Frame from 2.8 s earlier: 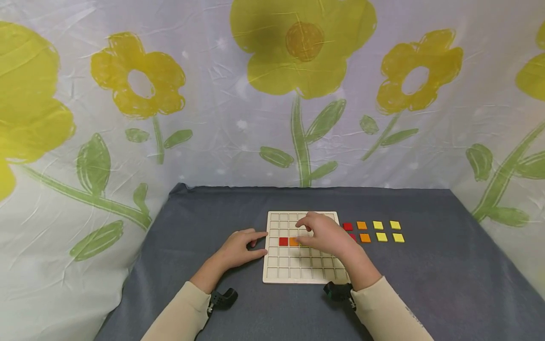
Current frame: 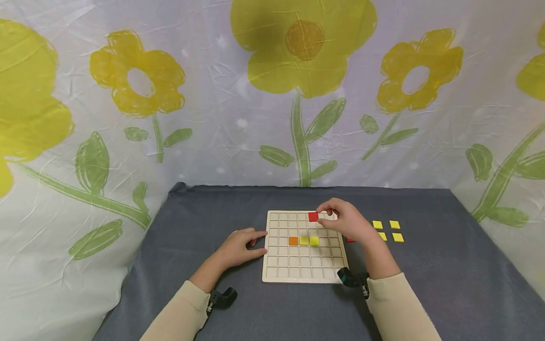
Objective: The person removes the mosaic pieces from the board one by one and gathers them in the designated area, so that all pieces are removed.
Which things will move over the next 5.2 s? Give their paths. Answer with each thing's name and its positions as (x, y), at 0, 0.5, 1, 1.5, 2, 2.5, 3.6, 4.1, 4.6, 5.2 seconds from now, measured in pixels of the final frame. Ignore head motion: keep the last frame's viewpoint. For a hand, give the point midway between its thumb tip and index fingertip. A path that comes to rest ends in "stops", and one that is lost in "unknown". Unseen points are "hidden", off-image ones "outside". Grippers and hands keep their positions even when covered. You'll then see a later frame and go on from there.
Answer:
red square mosaic tile: (313, 217) (332, 216) (349, 228) (352, 244) (353, 251) stops
right hand: (310, 217) (328, 216) (344, 227) (348, 242) (351, 249) (346, 234) (297, 232) (289, 241) stops

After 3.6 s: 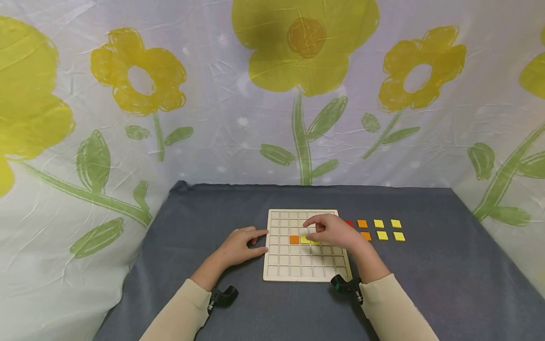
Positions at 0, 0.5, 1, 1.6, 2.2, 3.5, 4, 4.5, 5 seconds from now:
orange square mosaic tile: (295, 240) (295, 240) (295, 240) (294, 240) (300, 235) (337, 224) (357, 228) (370, 242) (369, 248)
right hand: (298, 231) (290, 240) (291, 240) (293, 240) (297, 236) (334, 225) (352, 228) (366, 241) (366, 248)

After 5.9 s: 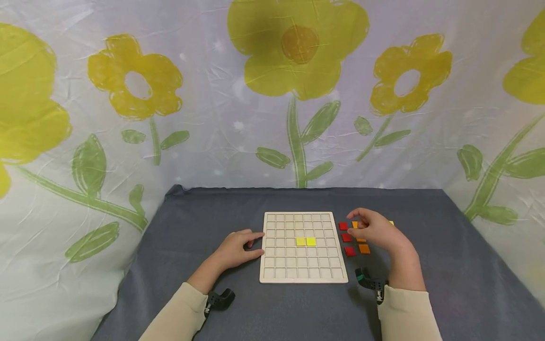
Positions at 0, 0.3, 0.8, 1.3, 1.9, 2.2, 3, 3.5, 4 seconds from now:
pale yellow square mosaic tile: (301, 242) (301, 242) (301, 242) (301, 242) (300, 241) (300, 238) (325, 222) (346, 220) (372, 228)
right hand: (339, 224) (323, 225) (300, 232) (296, 241) (295, 240) (294, 238) (320, 221) (342, 220) (365, 227)

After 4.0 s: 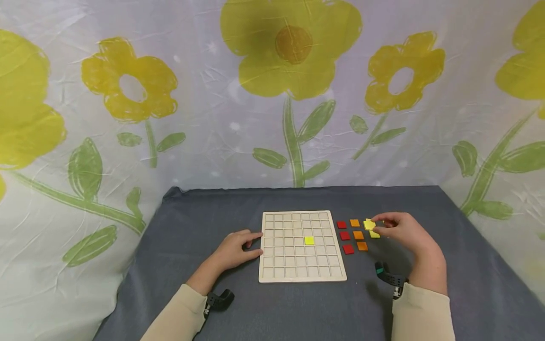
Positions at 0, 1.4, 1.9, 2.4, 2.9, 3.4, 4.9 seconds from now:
pale yellow square mosaic tile: (370, 225) (376, 245) stops
bright yellow square mosaic tile: (309, 241) (309, 241) (309, 241) (309, 241) (309, 241) (309, 240) (374, 222)
right hand: (363, 225) (364, 225) (336, 220) (311, 231) (306, 242) (305, 239) (370, 224)

